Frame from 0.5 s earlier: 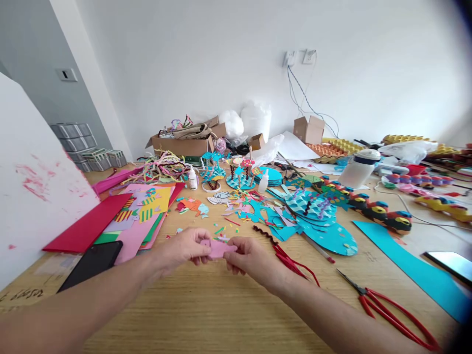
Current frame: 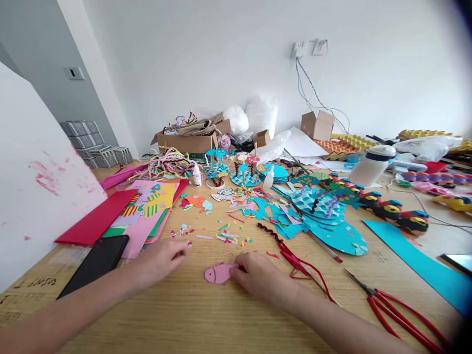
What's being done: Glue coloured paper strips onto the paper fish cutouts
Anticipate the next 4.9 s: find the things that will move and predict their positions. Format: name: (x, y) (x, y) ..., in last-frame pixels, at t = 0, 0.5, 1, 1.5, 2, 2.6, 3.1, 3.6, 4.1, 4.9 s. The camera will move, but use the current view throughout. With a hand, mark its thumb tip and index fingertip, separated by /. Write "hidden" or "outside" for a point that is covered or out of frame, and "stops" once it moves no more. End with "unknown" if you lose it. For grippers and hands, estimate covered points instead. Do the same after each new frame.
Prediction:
translucent glue bottle: (268, 180) (268, 180) (268, 180) (268, 180) (268, 180) (268, 180) (271, 179) (271, 172) (263, 218) (255, 240)
left hand: (182, 256)/(182, 264) (172, 239)/(172, 245) (168, 252)/(172, 255) (168, 245)/(169, 254) (184, 252)/(182, 261) (210, 253)/(210, 258) (201, 245)/(201, 251) (206, 250)/(212, 255) (217, 271)/(222, 280) (201, 289)/(207, 296)
right hand: (236, 267)/(239, 279) (254, 281)/(252, 284) (264, 292)/(257, 298) (264, 286)/(260, 295) (276, 271)/(275, 281) (275, 201)/(277, 192) (264, 185)/(273, 181) (263, 176)/(268, 173) (264, 223)/(269, 214) (253, 242)/(254, 229)

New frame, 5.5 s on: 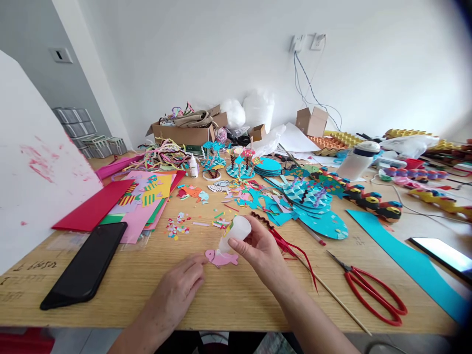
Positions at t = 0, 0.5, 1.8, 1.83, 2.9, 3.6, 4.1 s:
translucent glue bottle: (235, 234) (237, 234) (221, 238) (222, 238) (229, 238) (225, 237) (226, 236)
left hand: (197, 273)/(203, 287) (199, 270)/(216, 265) (202, 271)/(216, 270) (202, 271)/(215, 270) (202, 271)/(216, 268) (202, 272)/(216, 269) (205, 271)/(213, 274)
right hand: (228, 239)/(231, 226) (229, 239)/(234, 231) (213, 245)/(224, 240) (213, 244)/(224, 240) (220, 244)/(231, 240) (216, 246)/(219, 234) (216, 244)/(224, 239)

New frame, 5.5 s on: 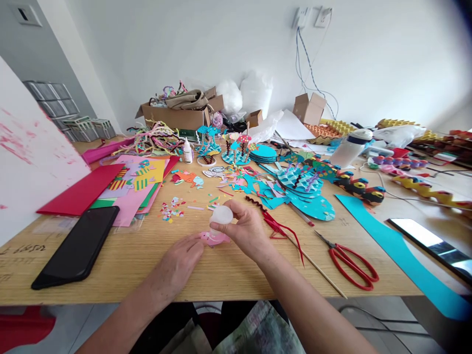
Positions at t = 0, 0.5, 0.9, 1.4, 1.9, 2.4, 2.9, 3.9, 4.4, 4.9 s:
right hand: (210, 224)/(219, 222) (217, 221)/(222, 212) (212, 222)/(216, 213) (207, 223)/(213, 215) (216, 232)/(210, 218) (212, 227)/(215, 217) (208, 228)/(216, 223) (218, 228)/(225, 228) (212, 232)/(218, 228) (210, 226)/(215, 221)

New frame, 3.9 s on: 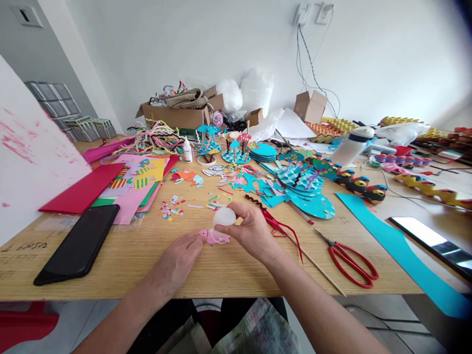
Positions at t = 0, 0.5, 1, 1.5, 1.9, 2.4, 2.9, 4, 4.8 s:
translucent glue bottle: (223, 219) (219, 220) (215, 216) (212, 218) (213, 223) (213, 226) (215, 222) (206, 223) (222, 222)
right hand: (216, 225)/(223, 226) (210, 229)/(217, 226) (208, 224)/(213, 219) (205, 228)/(213, 222) (206, 232)/(213, 229) (206, 232)/(215, 232) (206, 231)/(215, 230) (199, 231)/(209, 228) (212, 233)/(218, 226)

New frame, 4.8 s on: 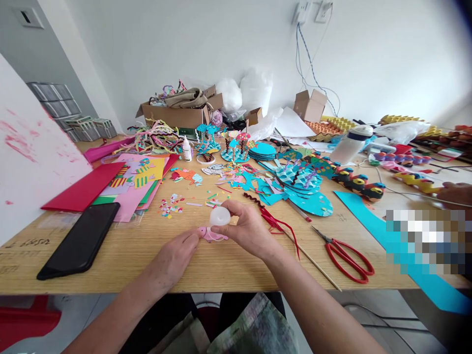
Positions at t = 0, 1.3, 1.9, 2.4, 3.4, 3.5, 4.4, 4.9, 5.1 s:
translucent glue bottle: (220, 218) (220, 215) (213, 214) (209, 220) (211, 217) (209, 214) (216, 214) (222, 210) (217, 212)
left hand: (195, 244)/(206, 241) (193, 245)/(206, 240) (194, 245)/(202, 250) (195, 244)/(203, 249) (195, 245)/(204, 247) stops
right hand: (210, 229)/(216, 223) (214, 226)/(217, 219) (207, 225)/(211, 216) (202, 228)/(210, 225) (204, 225)/(212, 222) (202, 222)/(210, 219) (209, 224)/(217, 218) (214, 219)/(221, 212) (207, 221)/(215, 215)

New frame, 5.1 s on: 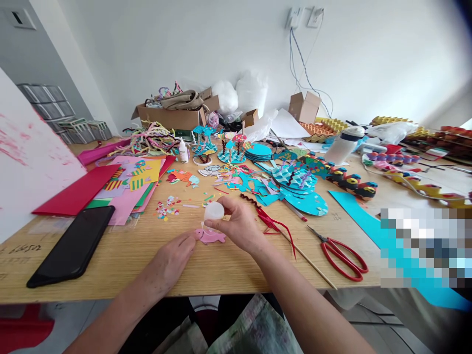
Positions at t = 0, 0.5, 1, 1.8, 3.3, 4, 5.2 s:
translucent glue bottle: (213, 213) (204, 219) (210, 223) (210, 221) (218, 217) (216, 222) (206, 223)
right hand: (204, 223)/(212, 216) (198, 230)/(206, 222) (199, 234)/(209, 227) (202, 229)/(211, 227) (212, 226)/(219, 220) (207, 234)/(215, 226) (197, 234)/(207, 227)

